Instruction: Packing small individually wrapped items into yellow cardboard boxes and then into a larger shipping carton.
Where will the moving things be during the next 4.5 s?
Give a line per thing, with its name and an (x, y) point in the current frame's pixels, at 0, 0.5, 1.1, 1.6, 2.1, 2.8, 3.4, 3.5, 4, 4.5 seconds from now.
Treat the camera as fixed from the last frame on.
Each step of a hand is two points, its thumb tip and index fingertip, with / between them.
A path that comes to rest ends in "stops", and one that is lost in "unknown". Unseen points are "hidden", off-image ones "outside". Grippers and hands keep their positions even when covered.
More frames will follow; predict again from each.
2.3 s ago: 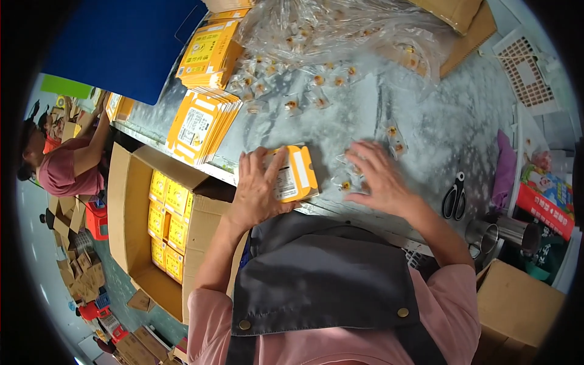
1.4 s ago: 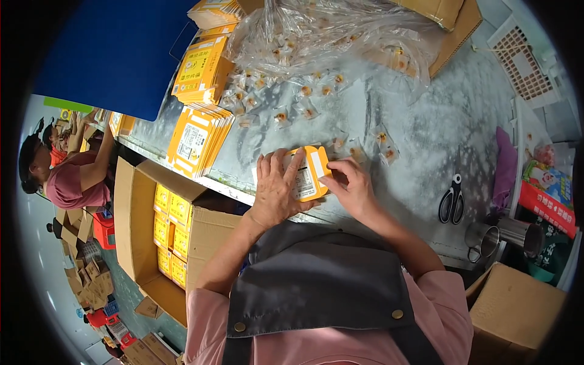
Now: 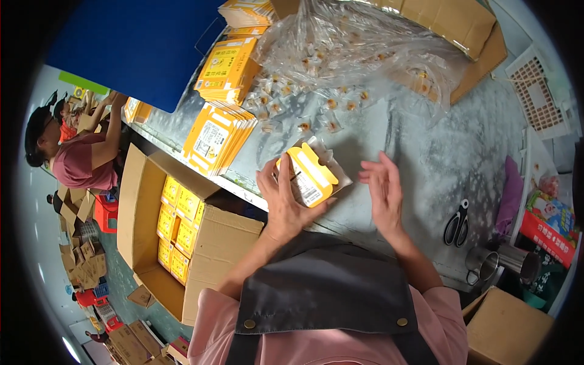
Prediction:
yellow cardboard box: (307, 176) (341, 171) (333, 186) (327, 190) (284, 185) (189, 238) (190, 234) (190, 234) (183, 234) (183, 234)
left hand: (332, 199)/(292, 153) (332, 175)/(308, 141) (305, 164)/(309, 169) (314, 172)/(307, 175) (252, 164)/(235, 148) (211, 250)/(172, 219) (203, 243)/(179, 226) (205, 240)/(182, 224) (174, 196)/(160, 187) (193, 127)/(192, 130)
right hand: (361, 177)/(366, 156) (371, 160)/(372, 136) (359, 164)/(352, 159) (344, 164)/(341, 167) (306, 166)/(305, 151) (211, 212)/(214, 216) (206, 208)/(213, 216) (206, 208)/(213, 216) (228, 148)/(228, 130) (238, 151)/(234, 124)

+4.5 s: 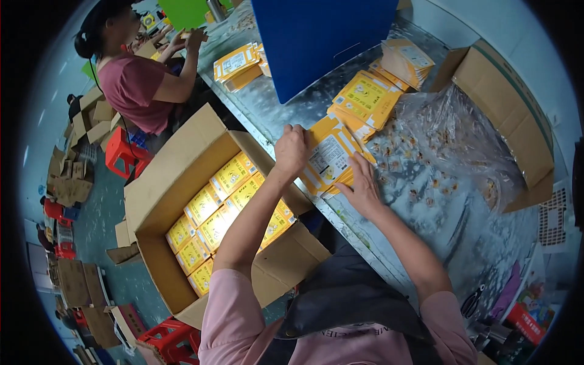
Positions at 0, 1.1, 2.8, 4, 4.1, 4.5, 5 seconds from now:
yellow cardboard box: (328, 157) (407, 233) (407, 253) (372, 235) (371, 236) (367, 237) (367, 240)
bunch of wrapped candies: hidden hidden hidden (400, 167) (398, 169) (415, 228) (415, 228)
left hand: (308, 134)/(302, 135) (383, 214)/(378, 216) (398, 227)/(393, 233) (376, 266)/(386, 220) (375, 266)/(383, 221) (372, 266)/(378, 219) (369, 267)/(378, 221)
right hand: (342, 182)/(353, 157) (406, 247)/(403, 229) (422, 231)/(418, 236) (378, 183)/(389, 161) (379, 183)/(388, 167) (384, 175)/(388, 160) (395, 194)/(387, 182)

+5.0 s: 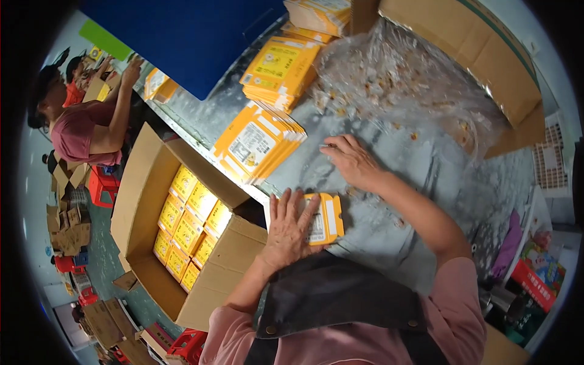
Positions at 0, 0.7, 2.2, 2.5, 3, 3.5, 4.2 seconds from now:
yellow cardboard box: (309, 219) (363, 195) (377, 199) (396, 201) (381, 221) (380, 226) (322, 236)
bunch of wrapped candies: (365, 199) (392, 201) hidden hidden hidden hidden hidden
left hand: (324, 246)/(318, 196) (320, 205)/(341, 153) (361, 206)/(319, 163) (383, 217)/(348, 171) (353, 196)/(354, 192) (355, 195)/(355, 197) (328, 209)/(269, 185)
right hand: (339, 159)/(326, 148) (399, 240)/(415, 192) (393, 194)/(390, 176) (405, 192)/(421, 166) (400, 198)/(390, 189) (392, 199)/(387, 198) (359, 206)/(359, 177)

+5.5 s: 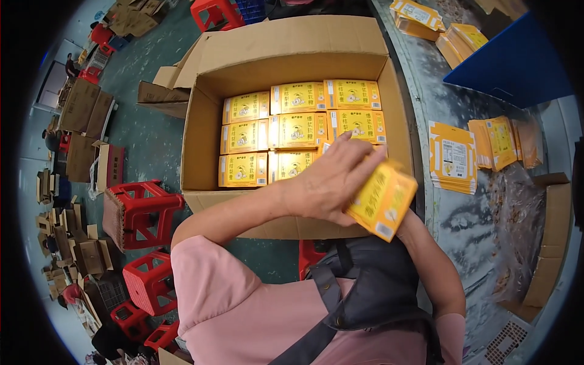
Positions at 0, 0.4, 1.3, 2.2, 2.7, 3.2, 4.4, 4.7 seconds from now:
yellow cardboard box: (376, 198) (301, 161) hidden (318, 167) (318, 167) (318, 167) hidden hidden
yellow cardboard box: (453, 155) (453, 155) (453, 159) (465, 239) (459, 272) (457, 282) (451, 246) (450, 252)
bunch of wrapped candies: hidden hidden hidden hidden hidden hidden (495, 252) (480, 282)
left hand: (355, 218)/(381, 150) (300, 184)/(305, 137) (437, 144)/(445, 126) (464, 227)/(463, 212) (465, 253)/(470, 237) (470, 253)/(467, 250) (423, 256)/(465, 238) (425, 260)/(466, 238)
right hand: (372, 182)/(351, 184) (392, 194)/(375, 202) (447, 193)/(454, 183) (460, 238)/(466, 231) (467, 278)/(470, 266) (473, 279)/(475, 272) (478, 245)/(492, 238) (461, 282)/(472, 275)

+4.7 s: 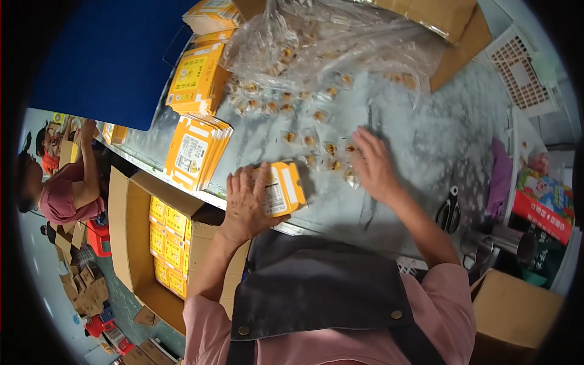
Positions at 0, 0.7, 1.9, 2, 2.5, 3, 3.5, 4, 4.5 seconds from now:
yellow cardboard box: (276, 190) (272, 198) (269, 199) (269, 198) (272, 197) (294, 206) (297, 178) (324, 190) (319, 193)
bunch of wrapped candies: (332, 157) (346, 183) (380, 198) (390, 198) (390, 198) (390, 198) (383, 195) (373, 198) hidden
left hand: (282, 216)/(267, 163) (283, 222)/(253, 179) (287, 221)/(256, 180) (287, 220)/(256, 179) (287, 222)/(256, 181) (299, 232)/(286, 182) (299, 206)/(295, 151) (324, 218)/(333, 164) (321, 220)/(325, 168)
right hand: (356, 158)/(356, 137) (369, 185)/(373, 154) (355, 199)/(358, 188) (334, 204)/(338, 186) (335, 177)/(340, 152) (394, 216)/(414, 167) (380, 218)/(397, 167) (362, 215)/(369, 167) (351, 202)/(348, 182)

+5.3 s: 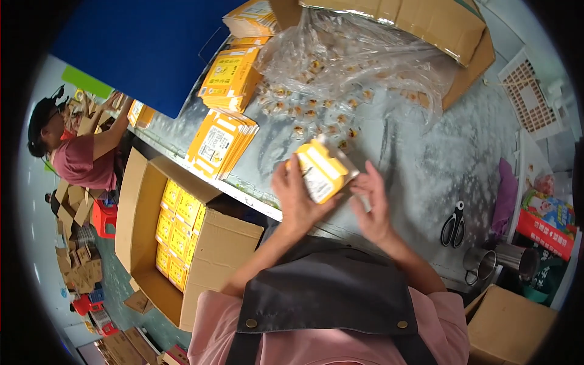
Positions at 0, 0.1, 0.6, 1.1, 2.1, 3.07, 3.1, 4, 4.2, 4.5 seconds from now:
yellow cardboard box: (320, 171) (339, 164) (339, 182) (322, 194) (292, 200) (146, 246) (144, 250) (159, 263) (153, 259) (153, 259)
left hand: (336, 196)/(294, 156) (352, 190)/(305, 151) (322, 176)/(313, 155) (297, 173)/(298, 170) (284, 183)/(253, 161) (174, 247)/(142, 229) (171, 254)/(140, 237) (172, 258)/(154, 251) (162, 224)/(148, 213) (213, 143)/(205, 130)
right hand: (354, 190)/(370, 160) (349, 189)/(377, 155) (372, 169)/(362, 156) (356, 170)/(348, 165) (321, 189)/(324, 162) (218, 216)/(224, 226) (220, 215)/(225, 226) (249, 208)/(252, 213) (270, 177)/(272, 180) (246, 152)/(247, 158)

